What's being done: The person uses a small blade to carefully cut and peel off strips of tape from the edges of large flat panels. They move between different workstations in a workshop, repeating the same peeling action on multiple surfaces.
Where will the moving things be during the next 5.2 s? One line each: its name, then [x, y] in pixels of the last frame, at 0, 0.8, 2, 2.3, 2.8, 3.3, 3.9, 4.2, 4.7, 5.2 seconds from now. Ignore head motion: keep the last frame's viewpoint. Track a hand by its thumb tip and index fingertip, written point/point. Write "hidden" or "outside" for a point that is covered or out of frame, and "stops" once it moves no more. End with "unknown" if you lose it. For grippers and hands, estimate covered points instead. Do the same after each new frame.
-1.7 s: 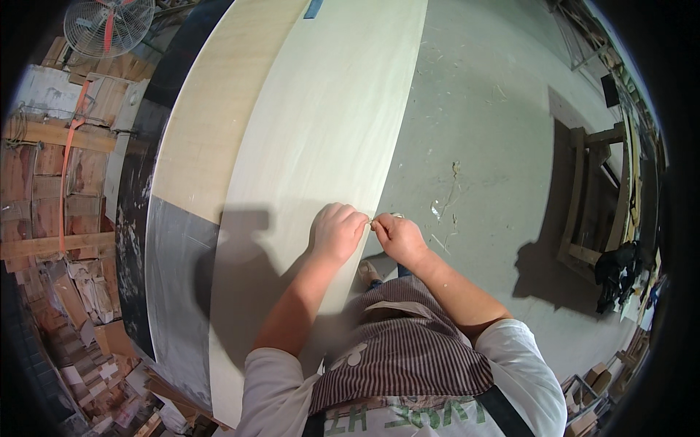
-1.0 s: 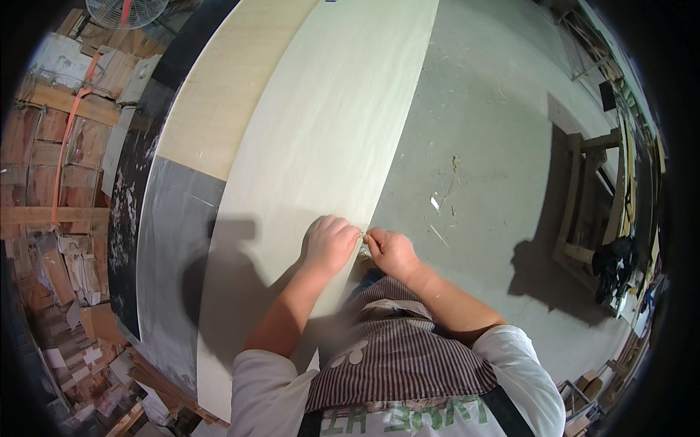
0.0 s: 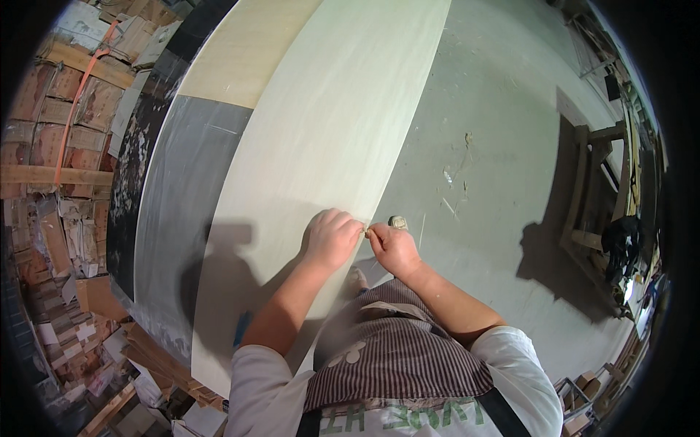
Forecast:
small metal blade: [366, 229] [390, 168] [360, 233] [356, 241] [349, 259] [345, 270] [326, 313] [338, 325] [382, 291] [385, 189]
left hand: [357, 229]/[358, 227] [378, 169]/[379, 170] [353, 233]/[350, 234] [348, 242]/[346, 242] [341, 259]/[341, 257] [335, 270]/[333, 269] [320, 313]/[317, 312] [331, 324]/[333, 322] [377, 294]/[378, 290] [385, 191]/[382, 190]
right hand: [370, 234]/[375, 237] [393, 176]/[395, 177] [365, 236]/[371, 238] [362, 244]/[367, 246] [355, 261]/[360, 261] [349, 272]/[353, 273] [334, 313]/[339, 310] [381, 292]/[388, 286] [390, 287]/[381, 268] [385, 191]/[385, 187]

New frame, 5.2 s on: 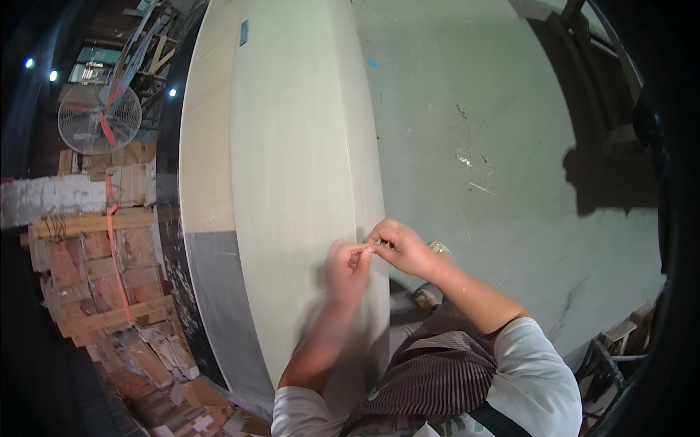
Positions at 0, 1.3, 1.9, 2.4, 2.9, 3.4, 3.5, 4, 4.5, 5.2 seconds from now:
small metal blade: [369, 246] [331, 111] [334, 146] [336, 182] [342, 220] [346, 260] [346, 269] [349, 300] [350, 317] [359, 370]
thin pale tape strip: hidden hidden [334, 145] [341, 164] [331, 184] [332, 194] [331, 196] [335, 214] [335, 225] [338, 244]
left hand: [368, 250]/[364, 251] [325, 106]/[321, 112] [330, 144]/[325, 147] [330, 183]/[328, 183] [337, 223]/[335, 225] [340, 263]/[340, 263] [341, 272]/[341, 271] [344, 306]/[344, 304] [346, 322]/[346, 323] [363, 379]/[361, 377]
right hand: [372, 246]/[371, 242] [339, 115]/[336, 115] [344, 149]/[341, 149] [346, 185]/[344, 183] [350, 225]/[350, 220] [353, 264]/[354, 258] [354, 272]/[355, 266] [356, 299]/[357, 296] [357, 317]/[357, 313] [366, 347]/[368, 333]

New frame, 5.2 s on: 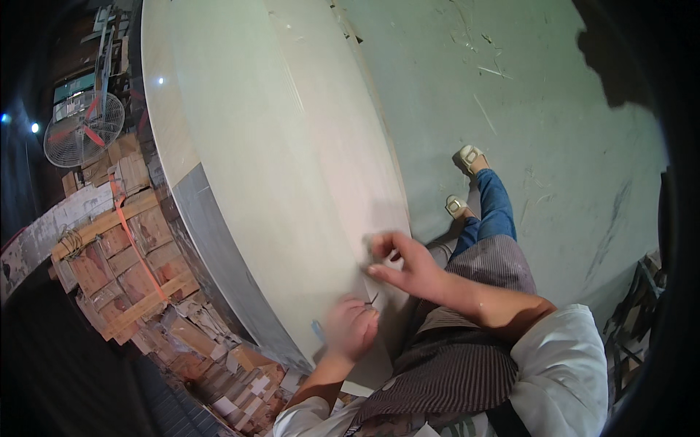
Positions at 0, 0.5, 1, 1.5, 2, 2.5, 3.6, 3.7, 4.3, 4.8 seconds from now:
small metal blade: [372, 300] [368, 319] [359, 252] [361, 281] [383, 341] [399, 336] [381, 247] [381, 251] [391, 291] [400, 330]
thin pale tape strip: [312, 137] [420, 138] hidden hidden hidden hidden hidden hidden hidden hidden
left hand: [378, 313]/[375, 311] [362, 330]/[357, 328] [350, 264]/[348, 266] [354, 287]/[353, 288] [379, 349]/[379, 350] [390, 338]/[389, 335] [368, 254]/[370, 256] [369, 258]/[371, 260] [380, 302]/[380, 303] [391, 338]/[392, 337]
right hand: [374, 268]/[376, 248] [457, 182]/[460, 177] [374, 250]/[370, 242] [370, 279]/[370, 275] [390, 340]/[392, 338] [407, 344]/[406, 337] [388, 246]/[393, 245] [388, 250]/[393, 249] [402, 286]/[406, 286] [407, 328]/[412, 326]

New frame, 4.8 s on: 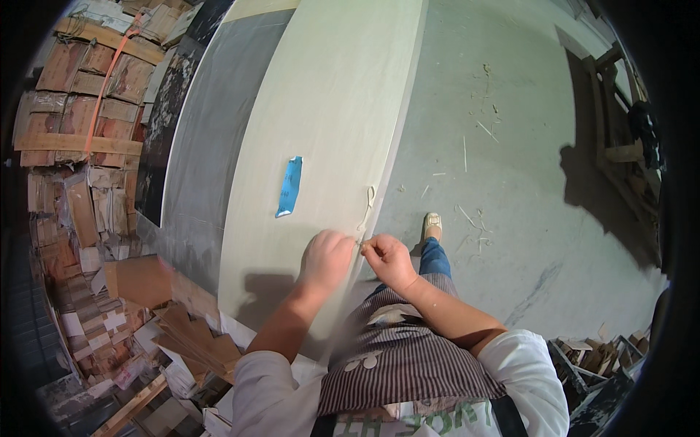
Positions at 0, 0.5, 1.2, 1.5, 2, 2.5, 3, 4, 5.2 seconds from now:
small metal blade: [359, 243] [423, 198] [498, 140] [496, 79] [500, 6] outside outside hidden hidden
left hand: [349, 246]/[352, 244] [364, 259]/[345, 227] [490, 146]/[479, 126] [489, 83]/[486, 87] [499, 8]/[497, 13] outside outside unknown
right hand: [365, 247]/[369, 248] [533, 305]/[531, 307] [518, 143]/[517, 148] [505, 73]/[506, 77] [507, 10]/[500, 3] outside outside unknown

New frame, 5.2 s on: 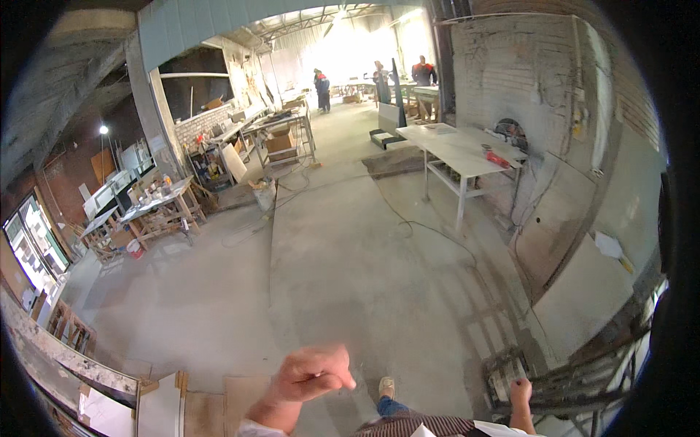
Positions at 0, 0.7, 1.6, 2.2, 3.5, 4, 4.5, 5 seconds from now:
small metal blade: hidden hidden hidden hidden [337, 122] [353, 122] [331, 114] [335, 108]
left hand: [350, 386]/[345, 382] [289, 125]/[295, 120] [308, 85]/[310, 84] [328, 110]/[330, 110] [318, 113]/[319, 114] stops
right hand: [513, 383]/[514, 386] [385, 250]/[391, 252] [364, 175]/[367, 178] [365, 162]/[367, 165] [338, 122]/[340, 123] [351, 122]/[352, 123] [331, 113]/[332, 115] [338, 111]/[339, 112]

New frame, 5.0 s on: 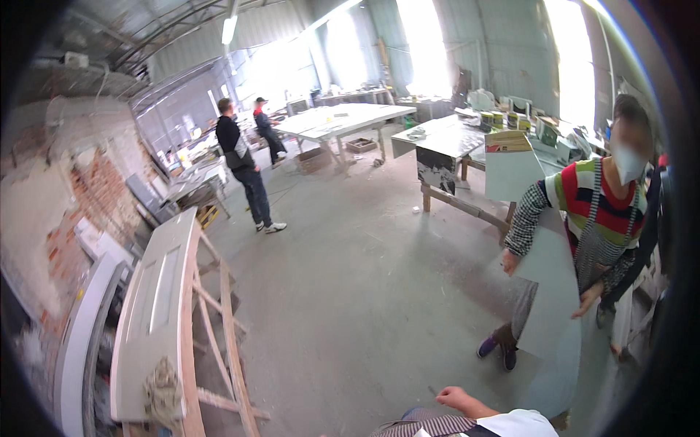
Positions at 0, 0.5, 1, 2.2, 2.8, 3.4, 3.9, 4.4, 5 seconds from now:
small metal blade: [403, 372] [375, 278] hidden [415, 141] [435, 136] [439, 130] stops
left hand: [340, 428]/[337, 427] [320, 337]/[320, 342] [315, 255]/[315, 260] [350, 155]/[350, 155] [405, 144]/[402, 145] [438, 131]/[437, 133] stops
right hand: [435, 399]/[437, 400] [376, 282]/[379, 285] [380, 228]/[382, 231] [413, 142]/[415, 143] [435, 138]/[436, 138] [440, 128]/[441, 128] stops

